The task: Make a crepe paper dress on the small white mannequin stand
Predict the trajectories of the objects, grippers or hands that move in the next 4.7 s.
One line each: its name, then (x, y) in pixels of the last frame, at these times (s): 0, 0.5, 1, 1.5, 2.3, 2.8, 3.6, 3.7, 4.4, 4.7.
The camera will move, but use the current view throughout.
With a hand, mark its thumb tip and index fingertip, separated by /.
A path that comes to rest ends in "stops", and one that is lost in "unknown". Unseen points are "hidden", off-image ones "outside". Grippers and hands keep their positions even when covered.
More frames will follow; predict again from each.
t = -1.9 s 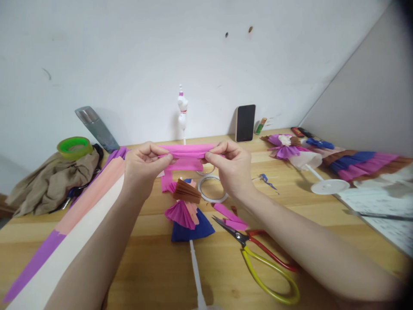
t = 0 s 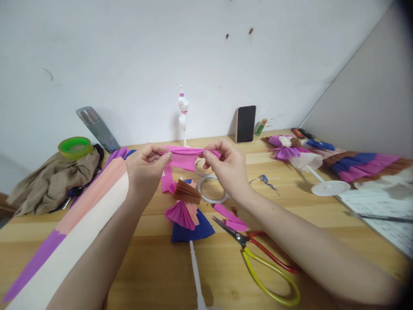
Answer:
right hand: (203, 151)/(206, 152) (203, 153)/(210, 156) (206, 154)/(212, 156) (205, 153)/(199, 147) (202, 153)/(202, 153) (203, 156)/(206, 156) (204, 154)/(197, 148) (205, 154)/(196, 148) (205, 154)/(199, 156) (205, 154)/(199, 156)

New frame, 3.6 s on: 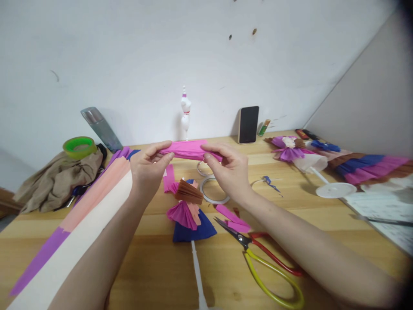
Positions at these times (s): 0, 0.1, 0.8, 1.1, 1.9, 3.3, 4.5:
pink pleated crepe paper sheet: (188, 150) (188, 149) (188, 157) (190, 159) (187, 175) (181, 173) (193, 205)
left hand: (173, 153)/(171, 145) (172, 153)/(171, 144) (171, 152)/(173, 153) (172, 153)/(173, 157) (182, 165)/(182, 173) (173, 163)/(171, 164) (178, 176)/(174, 178)
right hand: (207, 154)/(200, 148) (207, 154)/(199, 148) (208, 154)/(201, 156) (208, 154)/(202, 156) (191, 168)/(191, 171) (196, 166)/(195, 173) (211, 148)/(207, 148)

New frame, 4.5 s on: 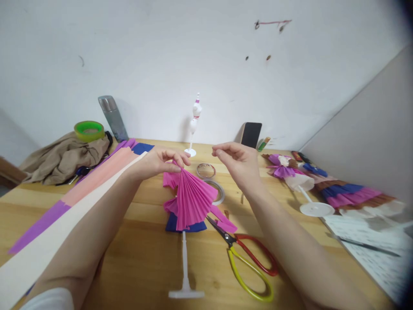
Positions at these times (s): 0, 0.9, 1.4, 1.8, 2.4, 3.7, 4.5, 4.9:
pink pleated crepe paper sheet: (192, 196) (194, 153) (191, 147) (196, 156) (195, 169) (195, 172) (196, 163) (192, 163)
left hand: (183, 170)/(179, 171) (183, 156)/(186, 152) (186, 154)/(184, 157) (187, 156)/(181, 156) (196, 166)/(194, 173) (190, 164)/(189, 166) (184, 159)/(184, 159) (178, 158)/(180, 160)
right hand: (216, 151)/(211, 150) (204, 164)/(202, 166) (196, 168)/(190, 162) (220, 153)/(223, 123) (198, 169)/(197, 170) (208, 169)/(205, 172) (213, 161)/(212, 162) (208, 160)/(210, 159)

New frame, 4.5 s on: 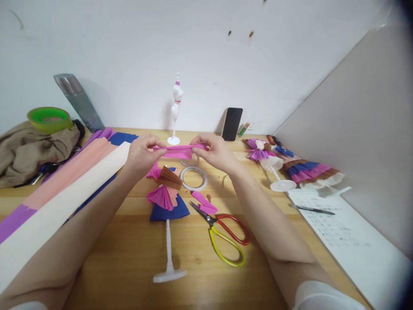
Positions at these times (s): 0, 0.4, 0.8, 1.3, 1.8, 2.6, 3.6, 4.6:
pink pleated crepe paper sheet: (177, 152) (173, 153) (175, 152) (174, 151) (175, 150) (182, 140) (182, 141) (177, 137)
left hand: (165, 149)/(164, 149) (159, 148)/(161, 150) (156, 147)/(158, 149) (157, 147)/(157, 147) (161, 146)/(158, 146) (168, 146)/(164, 145) (166, 145)/(162, 145) (161, 145)/(163, 138)
right hand: (194, 149)/(193, 150) (189, 149)/(191, 147) (192, 146)/(194, 147) (188, 145)/(194, 146) (189, 143)/(196, 144) (201, 142)/(204, 143) (201, 141)/(208, 143) (198, 140)/(194, 135)

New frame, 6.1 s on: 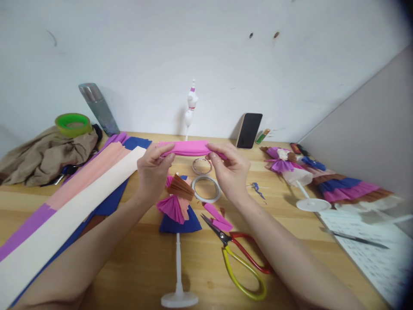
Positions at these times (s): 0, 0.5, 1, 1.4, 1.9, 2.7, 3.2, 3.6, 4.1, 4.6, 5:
pink pleated crepe paper sheet: (190, 148) (191, 151) (190, 153) (190, 156) (193, 159) (194, 163) (196, 166) (194, 165) (191, 173) (190, 170) (187, 169)
left hand: (174, 155)/(177, 145) (173, 154)/(178, 150) (171, 154)/(177, 153) (171, 154)/(175, 156) (173, 157)/(178, 161) (176, 162)/(182, 165) (184, 163)/(185, 164) (184, 162)/(183, 168) (186, 166)/(186, 171) (182, 162)/(178, 170) (180, 162)/(175, 168)
right hand: (212, 153)/(205, 147) (212, 153)/(204, 149) (210, 155)/(204, 155) (208, 157)/(203, 158) (213, 155)/(208, 158) (211, 157)/(204, 161) (210, 158)/(203, 161) (195, 169)/(189, 158) (192, 167)/(190, 169) (196, 164)/(193, 167) (197, 164)/(195, 168)

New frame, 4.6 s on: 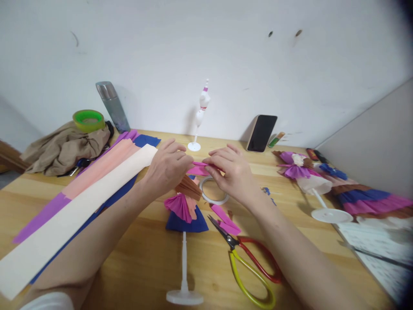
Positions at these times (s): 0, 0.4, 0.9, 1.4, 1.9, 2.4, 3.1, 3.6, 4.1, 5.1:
pink pleated crepe paper sheet: (199, 169) (197, 168) (203, 148) (193, 151) (185, 151) (195, 164) (188, 156) (184, 155) (196, 157) (184, 245)
left hand: (193, 160)/(188, 168) (190, 160)/(184, 166) (189, 155)/(186, 164) (208, 165)/(198, 175) (205, 164)/(191, 173) (203, 178)/(190, 185) (203, 164)/(191, 172) (205, 164)/(196, 172) (178, 142)/(173, 128) (185, 252)/(188, 234)
right hand: (206, 164)/(202, 166) (207, 164)/(205, 167) (214, 157)/(210, 162) (204, 164)/(200, 168) (199, 168)/(195, 171) (217, 148)/(208, 150) (212, 156)/(212, 152) (203, 166)/(198, 167) (216, 161)/(211, 166) (203, 242)/(196, 249)

